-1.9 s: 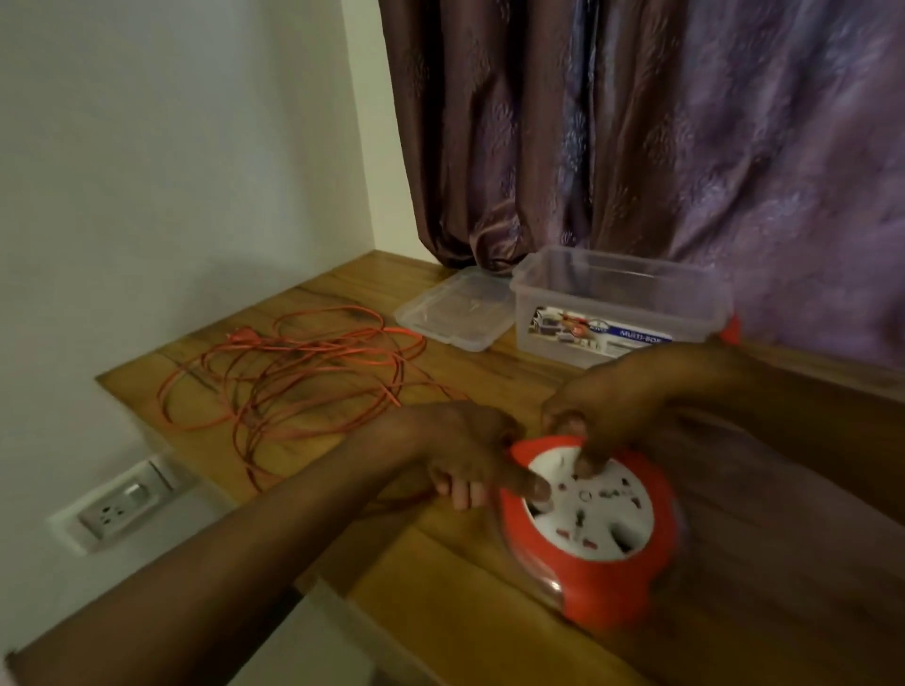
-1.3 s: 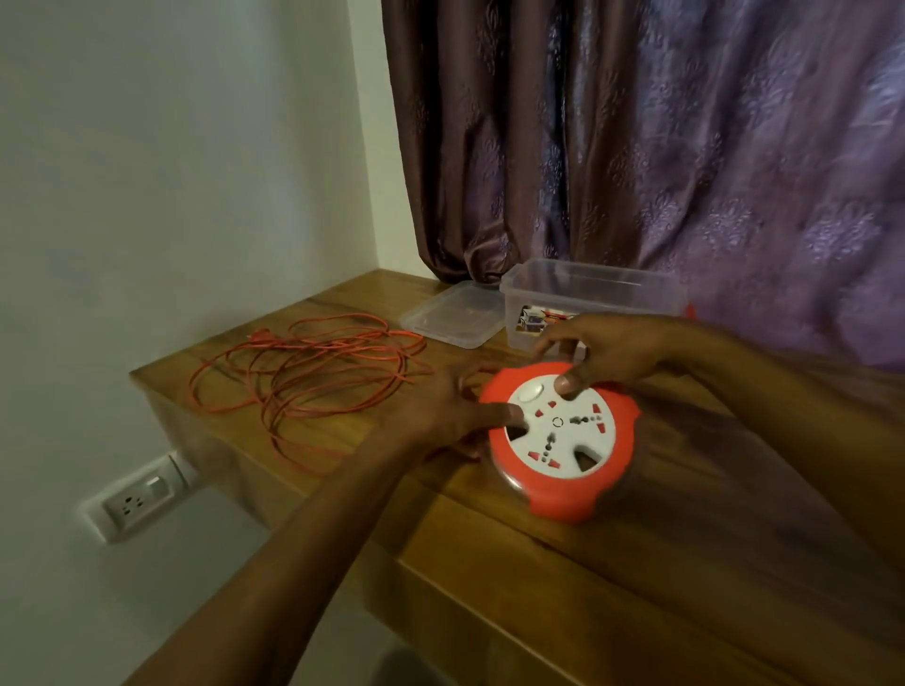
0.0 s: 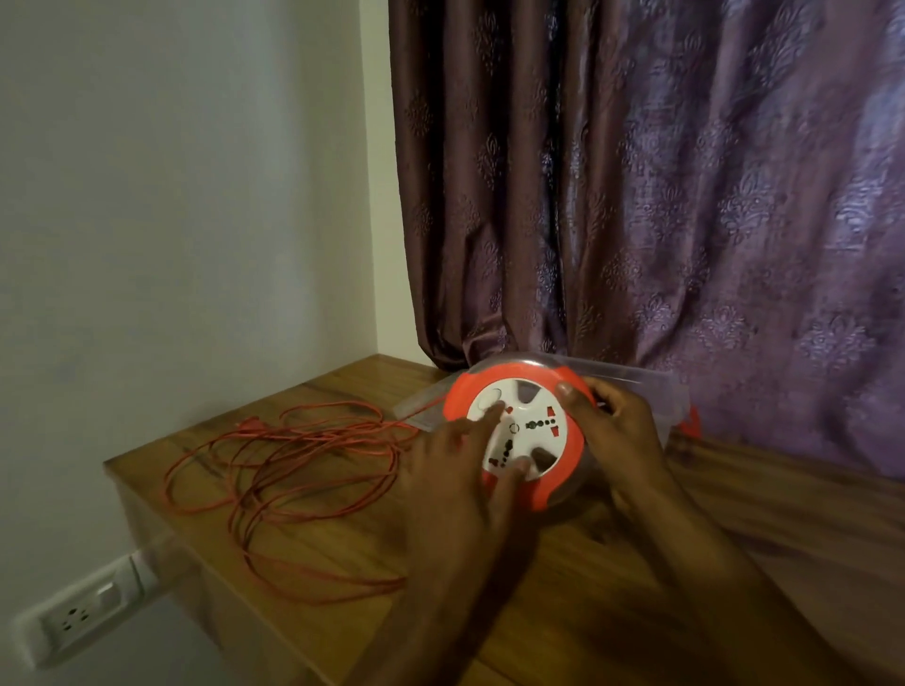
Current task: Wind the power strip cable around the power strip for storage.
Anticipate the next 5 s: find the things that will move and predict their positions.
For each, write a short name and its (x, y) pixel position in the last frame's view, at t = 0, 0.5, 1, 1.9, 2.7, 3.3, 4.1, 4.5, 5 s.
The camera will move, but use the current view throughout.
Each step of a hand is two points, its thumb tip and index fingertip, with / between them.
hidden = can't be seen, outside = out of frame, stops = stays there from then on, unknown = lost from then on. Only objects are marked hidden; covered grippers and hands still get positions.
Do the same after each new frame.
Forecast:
orange and white round power strip reel with cord: (515, 430) (497, 437) (500, 415) (502, 410) (493, 414) (497, 429) (489, 408) (487, 417) (493, 414)
left hand: (522, 453)/(499, 400) (523, 489)/(529, 423) (516, 452)/(481, 398) (506, 453)/(506, 385) (516, 444)/(509, 373) (502, 480)/(530, 438) (519, 436)/(507, 360) (500, 466)/(519, 437) (533, 444)/(500, 358)
right hand: (560, 380)/(556, 386) (542, 382)/(538, 381) (552, 362)/(548, 363) (554, 360)/(549, 361) (538, 374)/(541, 370) (544, 369)/(539, 372) (538, 359)/(538, 355) stops

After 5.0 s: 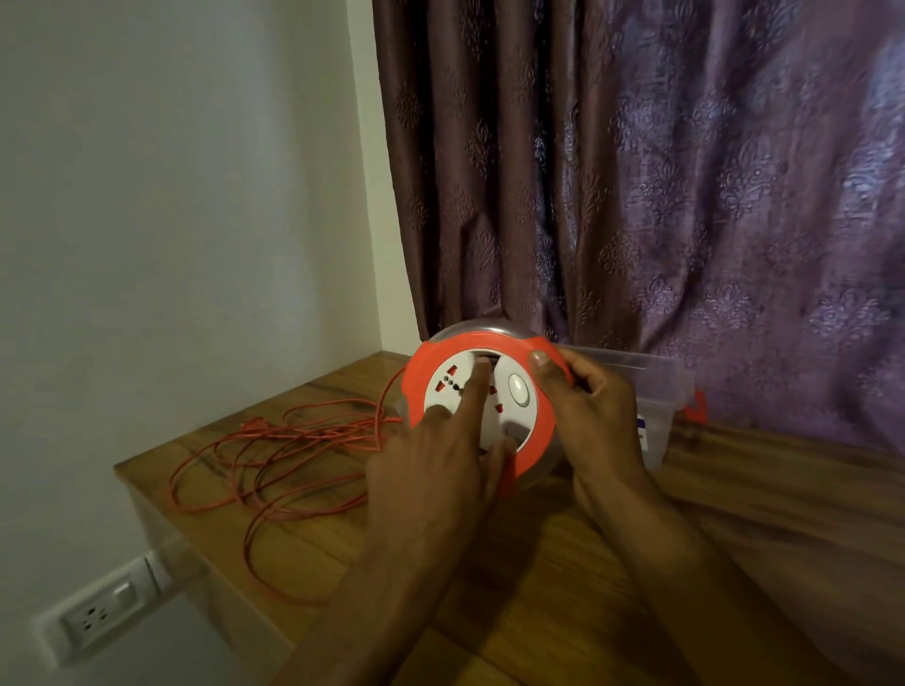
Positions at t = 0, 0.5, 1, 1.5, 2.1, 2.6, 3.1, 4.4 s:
left hand: (522, 433)/(486, 347) (491, 464)/(509, 429) (506, 422)/(472, 356) (497, 469)/(523, 389) (511, 439)/(496, 387) (522, 432)/(495, 356) (491, 463)/(514, 380) (485, 449)/(514, 374)

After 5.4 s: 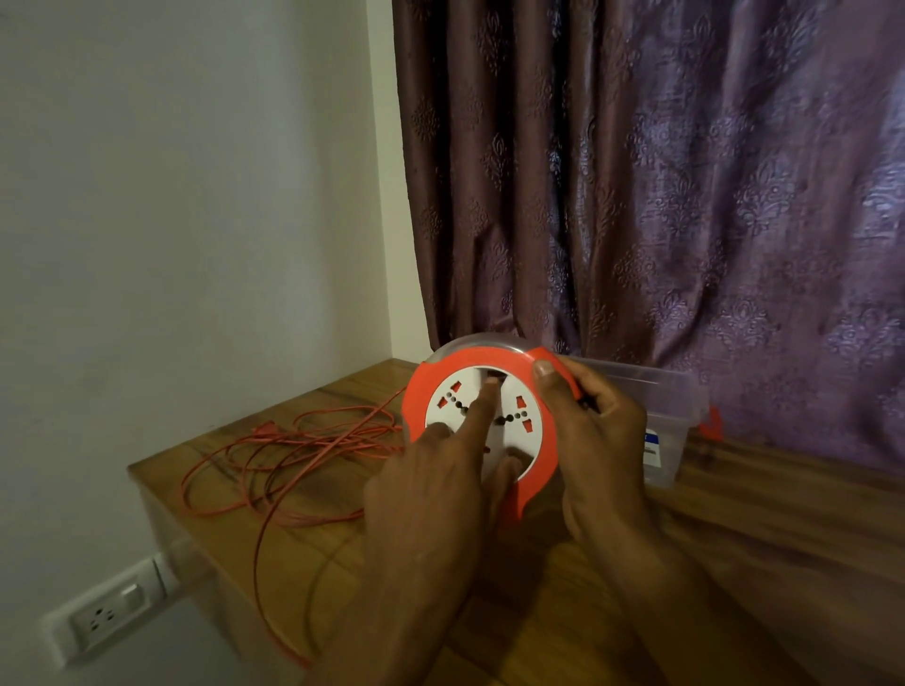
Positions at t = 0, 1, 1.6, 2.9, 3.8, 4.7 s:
orange and white round power strip reel with cord: (484, 423) (489, 426) (488, 419) (495, 419) (498, 422) (487, 399)
left hand: (532, 453)/(495, 365) (490, 453)/(496, 411) (520, 445)/(505, 363) (525, 473)/(502, 378) (517, 480)/(528, 452) (509, 421)/(509, 353)
right hand: (540, 359)/(539, 355) (546, 358)/(542, 357) (549, 355)/(545, 354) (553, 353)/(551, 348) (559, 360)/(555, 361) (540, 346)/(535, 349)

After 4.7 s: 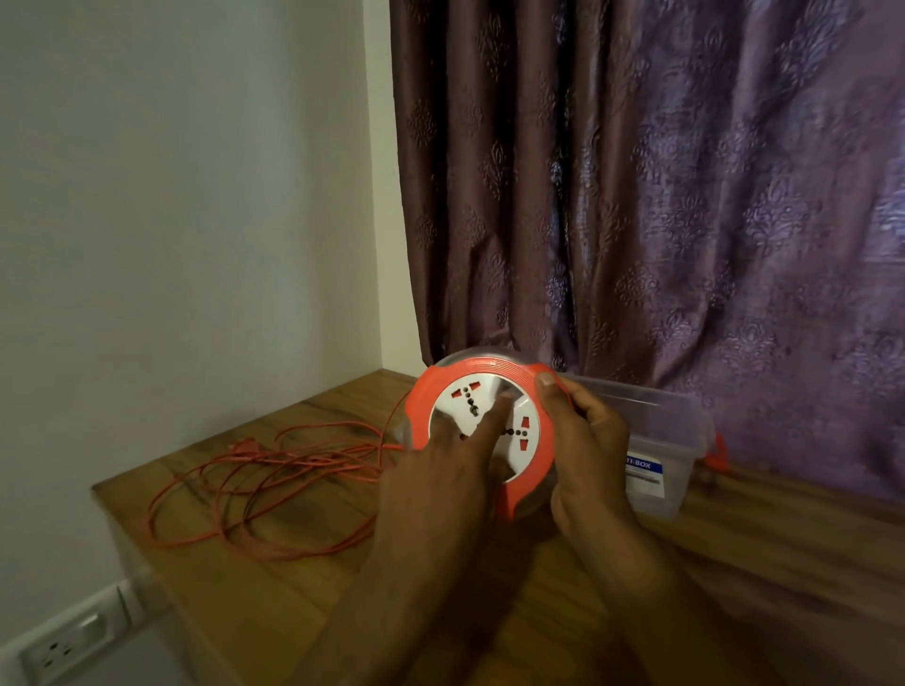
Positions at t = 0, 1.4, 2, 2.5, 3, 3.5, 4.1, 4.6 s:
orange and white round power strip reel with cord: (484, 429) (448, 374) (438, 378) (442, 377) (432, 380) stops
left hand: (508, 453)/(509, 380) (476, 405)/(462, 326) (451, 407)/(479, 371) (451, 393)/(462, 364) (460, 398)/(445, 323) (450, 414)/(472, 364) (435, 381)/(426, 338) (456, 400)/(456, 331)
right hand: (542, 371)/(536, 375) (506, 318)/(502, 316) (495, 315)/(487, 317) (497, 314)/(491, 317) (488, 320)/(485, 320) (481, 324)/(476, 325) (490, 325)/(484, 327) (492, 324)/(486, 326)

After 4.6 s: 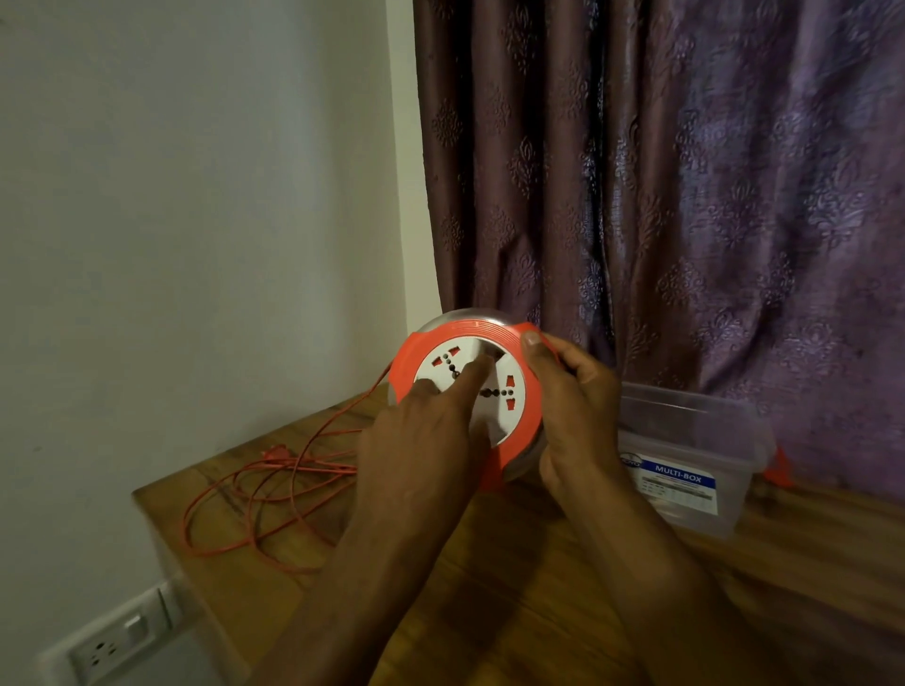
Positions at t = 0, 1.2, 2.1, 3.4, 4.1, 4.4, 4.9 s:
orange and white round power strip reel with cord: (468, 396) (462, 397) (449, 408) (459, 399) (453, 411) (459, 397) (458, 398)
left hand: (490, 411)/(489, 338) (497, 417)/(471, 331) (462, 447)/(476, 439) (478, 435)/(497, 362) (469, 439)/(477, 433) (470, 423)/(459, 366) (473, 437)/(491, 353)
right hand: (527, 329)/(521, 332) (519, 329)/(515, 331) (505, 341)/(500, 342) (514, 333)/(511, 335) (509, 339)/(502, 343) (519, 328)/(513, 334) (516, 330)/(508, 331)

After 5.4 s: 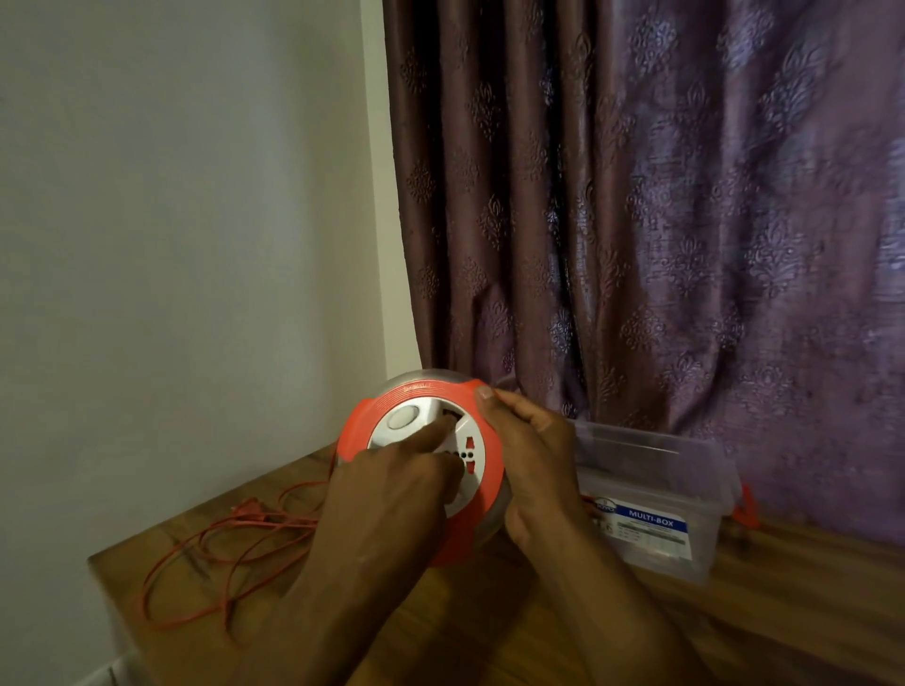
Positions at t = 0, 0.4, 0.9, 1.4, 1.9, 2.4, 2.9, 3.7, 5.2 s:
orange and white round power strip reel with cord: (426, 461) (424, 456) (424, 453) (418, 461) (428, 447) (419, 456) (419, 462) (430, 446) (438, 444)
left hand: (443, 489)/(450, 477) (439, 458)/(455, 422) (448, 472)/(453, 391) (442, 497)/(457, 476) (438, 467)/(425, 400) (450, 475)/(445, 395) (438, 504)/(463, 462) (465, 470)/(444, 385) (466, 467)/(444, 378)
right hand: (477, 390)/(472, 391) (478, 386)/(471, 391) (480, 381)/(476, 384) (467, 387)/(460, 393) (482, 373)/(477, 376) (471, 383)/(465, 382) (470, 385)/(462, 390) (485, 371)/(479, 375) (491, 368)/(486, 374)

